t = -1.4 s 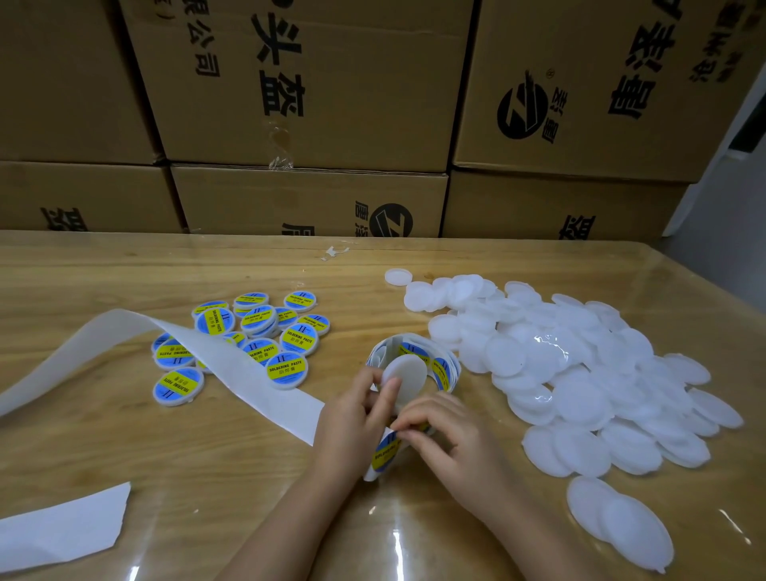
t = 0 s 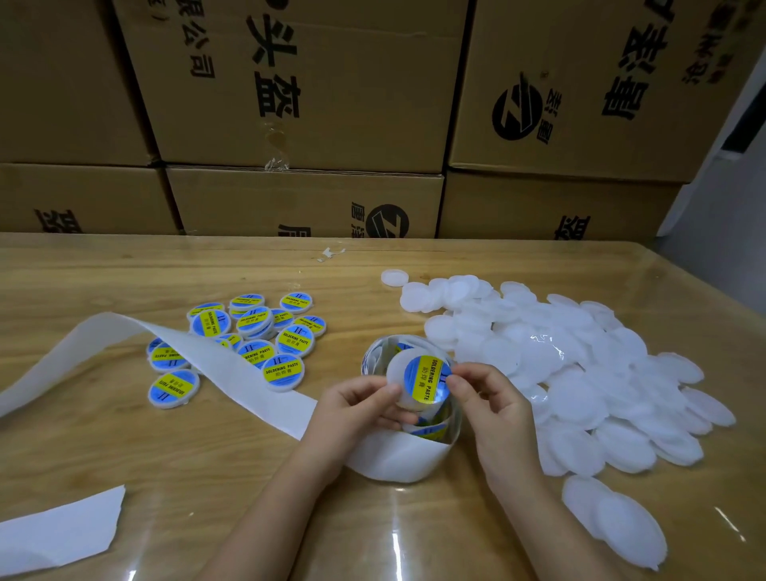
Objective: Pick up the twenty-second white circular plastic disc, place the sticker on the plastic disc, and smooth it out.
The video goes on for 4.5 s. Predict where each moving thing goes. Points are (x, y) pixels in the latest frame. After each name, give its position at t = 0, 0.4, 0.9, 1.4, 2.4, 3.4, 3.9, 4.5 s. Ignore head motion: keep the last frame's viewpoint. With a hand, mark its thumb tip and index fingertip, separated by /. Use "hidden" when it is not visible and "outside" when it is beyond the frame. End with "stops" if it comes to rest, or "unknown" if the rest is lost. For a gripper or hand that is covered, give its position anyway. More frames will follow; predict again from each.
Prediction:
white plastic disc: (412, 379) (418, 384) (419, 386) (419, 386) (420, 384) (425, 392) (421, 403) (413, 442)
round blue and yellow sticker: (426, 380) (422, 383) (421, 385) (422, 386) (420, 384) (426, 392) (421, 403) (413, 442)
left hand: (401, 387)/(415, 391) (406, 387)/(421, 392) (406, 390)/(420, 396) (409, 395)/(418, 400) (404, 385)/(417, 395) (405, 391)/(419, 409) (406, 387)/(412, 409) (408, 389)/(401, 427)
right hand: (448, 378)/(447, 369) (440, 381)/(441, 373) (439, 382)/(441, 374) (437, 385)/(438, 381) (440, 385)/(461, 355) (414, 405)/(441, 349) (437, 385)/(468, 340) (407, 410)/(430, 355)

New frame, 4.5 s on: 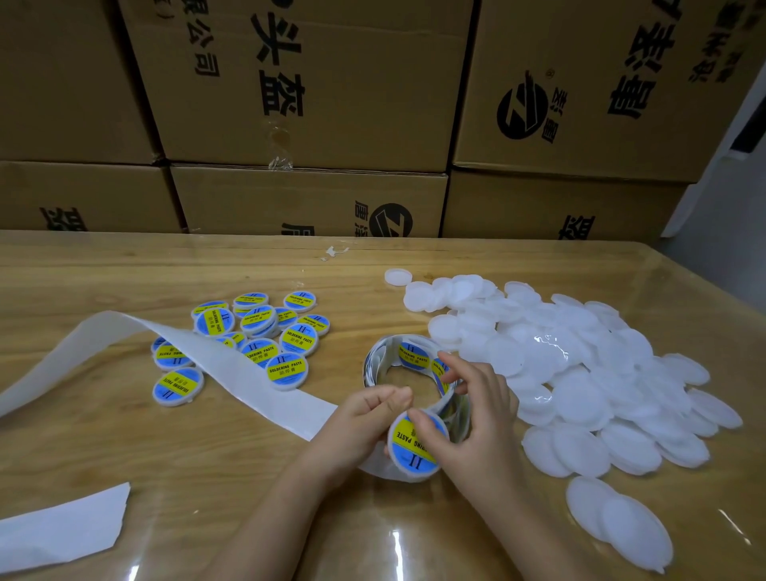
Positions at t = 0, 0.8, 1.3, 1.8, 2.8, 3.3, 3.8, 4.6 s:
white plastic disc: (418, 442) (399, 410) (406, 436) (405, 427) (411, 432) (404, 399) (299, 364) (327, 365)
round blue and yellow sticker: (418, 442) (399, 410) (406, 436) (405, 427) (411, 432) (404, 399) (300, 364) (327, 365)
sticker roll with trailing white backing strip: (414, 404) (414, 404) (414, 404) (414, 404) (414, 404) (414, 404) (416, 405) (428, 415)
left hand: (413, 389)/(406, 427) (392, 361)/(415, 384) (413, 380)/(410, 425) (408, 369)/(415, 410) (407, 375)/(401, 416) (403, 387)/(405, 384) (287, 339)/(292, 350) (324, 394)/(316, 355)
right hand: (412, 410)/(435, 355) (396, 424)/(422, 357) (419, 405)/(446, 347) (393, 420)/(402, 395) (409, 408)/(412, 408) (409, 407)/(409, 378) (412, 416)/(420, 425) (444, 404)/(471, 438)

